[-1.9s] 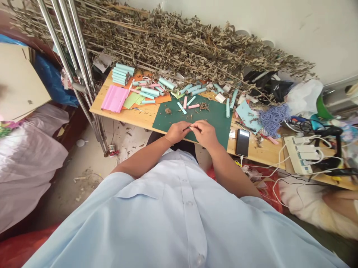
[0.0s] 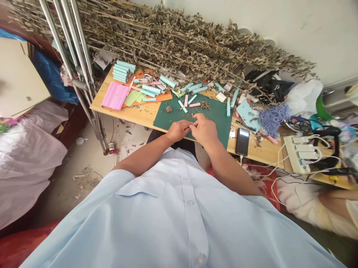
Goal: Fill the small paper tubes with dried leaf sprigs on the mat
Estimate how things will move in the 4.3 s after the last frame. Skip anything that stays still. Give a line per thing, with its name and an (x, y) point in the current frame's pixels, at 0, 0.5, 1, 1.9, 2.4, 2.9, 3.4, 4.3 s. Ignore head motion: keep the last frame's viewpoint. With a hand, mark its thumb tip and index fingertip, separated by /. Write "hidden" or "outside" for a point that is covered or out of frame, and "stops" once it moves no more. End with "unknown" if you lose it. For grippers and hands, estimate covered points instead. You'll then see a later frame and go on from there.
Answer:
right hand: (193, 126)/(192, 118) (196, 126)/(194, 118) (195, 126)/(191, 120) (194, 128)/(189, 125) (193, 127)/(193, 121) (194, 125)/(191, 118) (196, 127)/(192, 123) (201, 129)/(199, 125)

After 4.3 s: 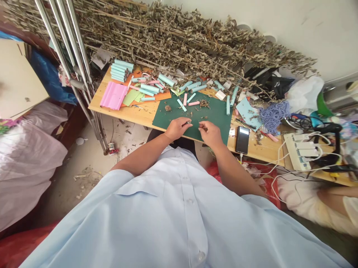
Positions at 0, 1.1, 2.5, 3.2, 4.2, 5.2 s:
right hand: (201, 127)/(199, 123) (193, 122)/(189, 117) (197, 121)/(194, 121) (194, 123)/(191, 125) (192, 122)/(189, 117) (189, 124)/(193, 124)

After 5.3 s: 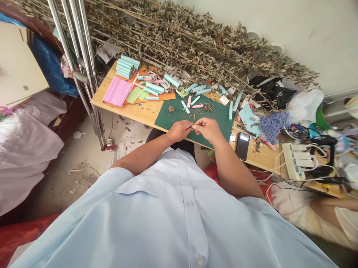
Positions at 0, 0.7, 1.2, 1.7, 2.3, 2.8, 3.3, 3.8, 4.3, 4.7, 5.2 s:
short light blue paper tube: (192, 127) (192, 127) (193, 128) (193, 126) (192, 127) (193, 128) (192, 126) (191, 125) (180, 113) (163, 112) (157, 110)
left hand: (194, 128)/(195, 128) (194, 128)/(195, 128) (194, 129)/(194, 129) (193, 128)/(195, 126) (194, 129)/(195, 129) (194, 129)/(194, 129) (195, 129)/(194, 129) (193, 126)/(193, 125) (183, 114)/(182, 112) (167, 111)/(167, 110) (161, 110)/(161, 108)
right hand: (191, 127)/(196, 127) (192, 127)/(196, 125) (193, 127)/(194, 124) (194, 125)/(196, 123) (192, 127)/(196, 127) (193, 125)/(195, 127) (192, 125)/(195, 127) (207, 121)/(207, 122) (212, 135)/(211, 131) (205, 127)/(203, 122) (197, 117)/(194, 115)

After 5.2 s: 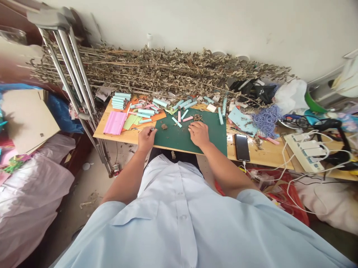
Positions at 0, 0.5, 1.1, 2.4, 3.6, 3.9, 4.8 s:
thin light blue paper tube: (177, 122) (177, 122) (175, 121) (183, 116) stops
right hand: (190, 129)/(187, 128) (199, 123)/(196, 121) (181, 125)/(178, 122) (189, 122)/(186, 121) (200, 130)/(196, 130) (191, 128)/(187, 127) (168, 128)/(164, 121)

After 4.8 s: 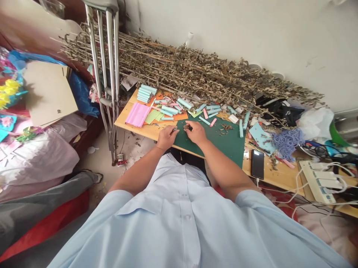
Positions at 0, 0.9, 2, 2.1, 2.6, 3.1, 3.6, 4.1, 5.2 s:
short light blue paper tube: (175, 130) (173, 130) (171, 127) (171, 128) (171, 127) (197, 129) (195, 129) (195, 129) (200, 124)
clump of dried leaves: (187, 127) (194, 124) hidden hidden hidden (226, 145) stops
left hand: (178, 130)/(178, 129) (177, 130)/(177, 129) (175, 127)/(174, 128) (175, 127)/(173, 129) (175, 127)/(173, 129) (200, 131)/(197, 130) (199, 132)/(197, 131) (199, 132)/(197, 132) (199, 128)/(197, 126)
right hand: (187, 129)/(185, 121) (189, 125)/(189, 121) (207, 125)/(210, 125) (216, 126)/(219, 126) (228, 126)/(230, 126) (221, 144)/(219, 140) stops

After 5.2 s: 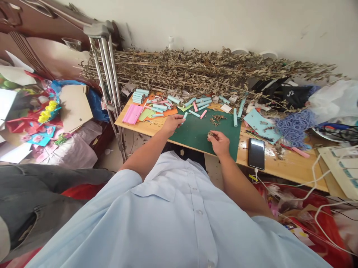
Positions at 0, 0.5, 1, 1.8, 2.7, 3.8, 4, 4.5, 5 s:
short light blue paper tube: (185, 116) (186, 116) (182, 119) hidden (183, 123) stops
clump of dried leaves: (212, 136) (212, 136) (212, 136) (213, 135) (199, 135) (202, 138) (202, 138) (200, 139) (197, 138)
left hand: (186, 120)/(184, 119) (189, 116)/(186, 113) (183, 114)/(181, 116) (182, 125)/(187, 118) (200, 137)/(201, 134) (205, 136)/(203, 134) (205, 137)/(203, 135) (203, 137)/(202, 135) (203, 135)/(200, 133)
right hand: (209, 135)/(210, 132) (208, 135)/(210, 132) (208, 135)/(210, 132) (208, 135)/(210, 132) (198, 138)/(200, 131) (203, 138)/(203, 136) (203, 138)/(203, 138) (203, 137)/(202, 137) (211, 132)/(211, 133)

